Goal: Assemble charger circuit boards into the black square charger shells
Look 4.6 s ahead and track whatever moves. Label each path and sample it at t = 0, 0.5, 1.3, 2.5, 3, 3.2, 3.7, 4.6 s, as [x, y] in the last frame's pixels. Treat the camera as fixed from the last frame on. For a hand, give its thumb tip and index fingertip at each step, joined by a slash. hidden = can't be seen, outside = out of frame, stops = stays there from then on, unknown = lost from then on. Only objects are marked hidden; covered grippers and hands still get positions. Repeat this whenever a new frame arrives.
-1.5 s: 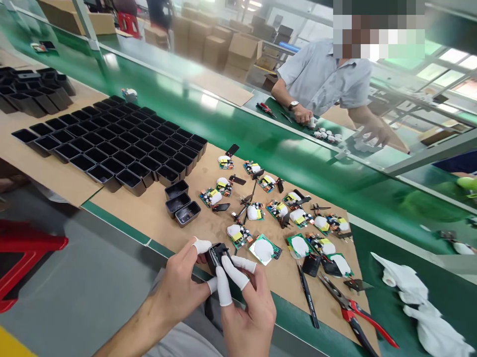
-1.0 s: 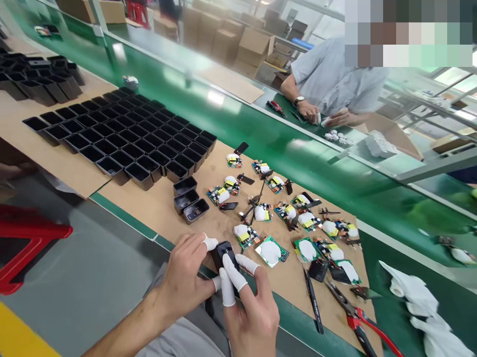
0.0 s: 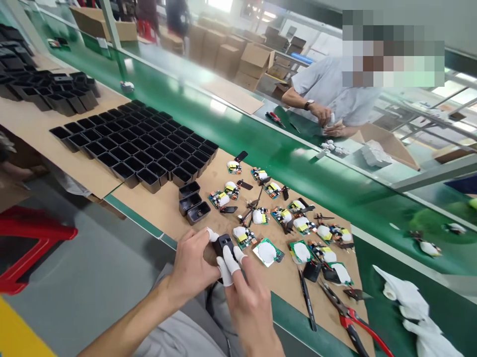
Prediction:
left hand: [213, 257]/[211, 256] [215, 257]/[215, 249] [222, 258]/[221, 237] [212, 257]/[220, 254] [216, 260]/[214, 231] [216, 257]/[215, 229] [210, 255]/[222, 233] [209, 250]/[221, 250]
right hand: [230, 267]/[220, 262] [227, 264]/[219, 253] [229, 256]/[225, 248] [227, 266]/[220, 248] [225, 260]/[222, 244] [231, 261]/[229, 243] [230, 259]/[227, 242] [227, 262]/[223, 248]

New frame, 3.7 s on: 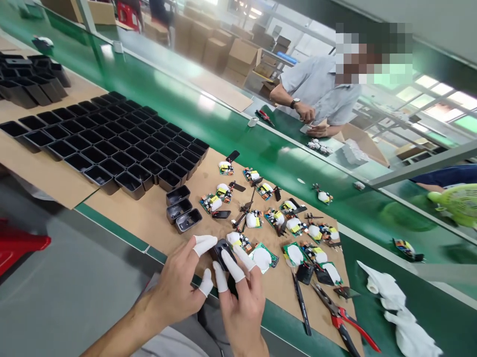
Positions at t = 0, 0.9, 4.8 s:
black charger shell with circuit board: [222, 254] [218, 254] [267, 156]
charger circuit board with plug cover: [405, 248] [405, 248] [261, 258]
left hand: [204, 266]/[216, 242] [203, 260]/[215, 260] [199, 243]/[188, 221]
right hand: [225, 270]/[222, 252] [222, 273]/[218, 259] [255, 283]/[242, 259]

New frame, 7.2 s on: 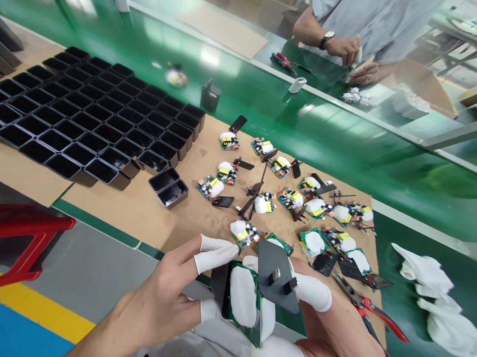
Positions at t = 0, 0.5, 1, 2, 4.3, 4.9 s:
black charger shell: [226, 289] [226, 290] [226, 287] [225, 257] [230, 274] [220, 267]
charger circuit board with plug cover: hidden [243, 296] [240, 291] [243, 257] [215, 239] [206, 236]
black tweezers: [326, 295] [326, 295] [326, 295] [326, 295] [300, 340] [260, 302]
left hand: [220, 289]/[243, 250] [224, 296]/[241, 250] [223, 297]/[243, 253] [226, 268]/[219, 234] [236, 289]/[216, 257] [223, 277]/[207, 253]

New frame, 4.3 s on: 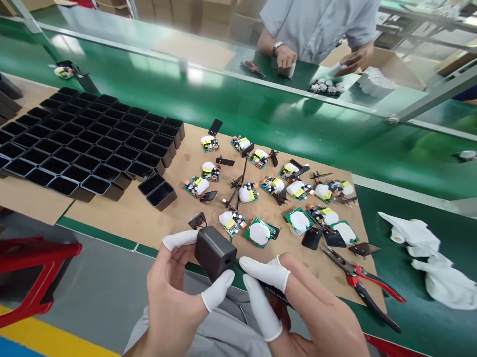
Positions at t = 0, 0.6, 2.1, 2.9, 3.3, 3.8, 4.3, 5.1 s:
black charger shell: [215, 252] [212, 251] [216, 261] [187, 242] [187, 243] [180, 242] [175, 240] [177, 237]
charger circuit board with plug cover: [200, 224] [194, 225] [207, 226] [198, 242] [202, 241] [199, 236] [198, 232] [196, 230]
black tweezers: [270, 288] [245, 273] [305, 267] stops
left hand: [223, 265]/[201, 238] [215, 261]/[195, 238] [224, 269]/[204, 237] [200, 255]/[199, 223] [207, 248]/[196, 227] [194, 242]/[192, 248] [192, 237]/[192, 243] [191, 233]/[191, 242]
right hand: [263, 283]/[245, 278] [244, 276]/[241, 298] [301, 261]/[302, 264] [212, 232]/[207, 203] [209, 247]/[204, 229] [206, 251]/[199, 248] [211, 258]/[202, 254] [206, 257]/[190, 249]

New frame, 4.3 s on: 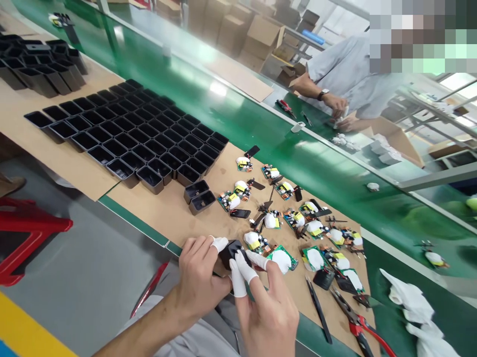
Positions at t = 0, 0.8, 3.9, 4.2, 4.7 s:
black charger shell: [231, 255] [228, 252] [295, 157] stops
black charger shell: [203, 202] [203, 202] [214, 256] [272, 315] [285, 340]
charger circuit board with plug cover: [434, 259] [434, 259] outside outside outside
left hand: [227, 253]/[227, 259] [224, 248]/[224, 257] [237, 271]/[226, 246] [283, 340]/[280, 284] [273, 334]/[308, 299]
right hand: [247, 278]/[237, 272] [237, 275]/[224, 264] [367, 348]/[322, 293] outside/[291, 299] outside/[304, 312]

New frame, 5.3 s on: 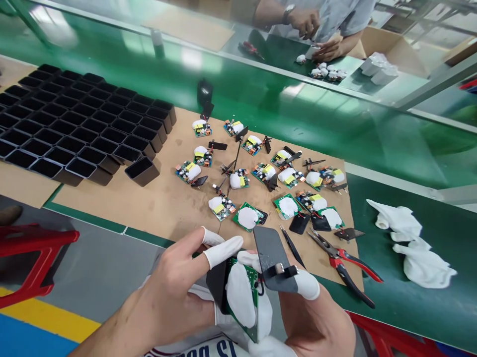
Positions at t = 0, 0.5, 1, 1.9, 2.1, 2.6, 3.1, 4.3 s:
black charger shell: [220, 284] [221, 284] [229, 278] [221, 247] [224, 249] [246, 290] outside [216, 270]
charger circuit board with plug cover: [243, 295] [239, 293] [235, 279] [225, 246] [228, 246] [227, 232] [217, 275] [197, 228]
black tweezers: [294, 250] [294, 250] [294, 250] [294, 250] [294, 250] [294, 250] [297, 258] [270, 298]
left hand: [221, 277]/[247, 243] [228, 282]/[249, 244] [244, 289]/[245, 239] [214, 246]/[226, 223] [209, 250]/[225, 224] [248, 351]/[232, 264] outside/[225, 304] [218, 286]/[204, 257]
right hand: [251, 349]/[252, 277] [236, 336]/[258, 271] [220, 304]/[237, 252] [223, 269]/[212, 272] [221, 270]/[213, 270] [263, 282]/[241, 265] [290, 261]/[295, 258] [262, 311]/[247, 318]

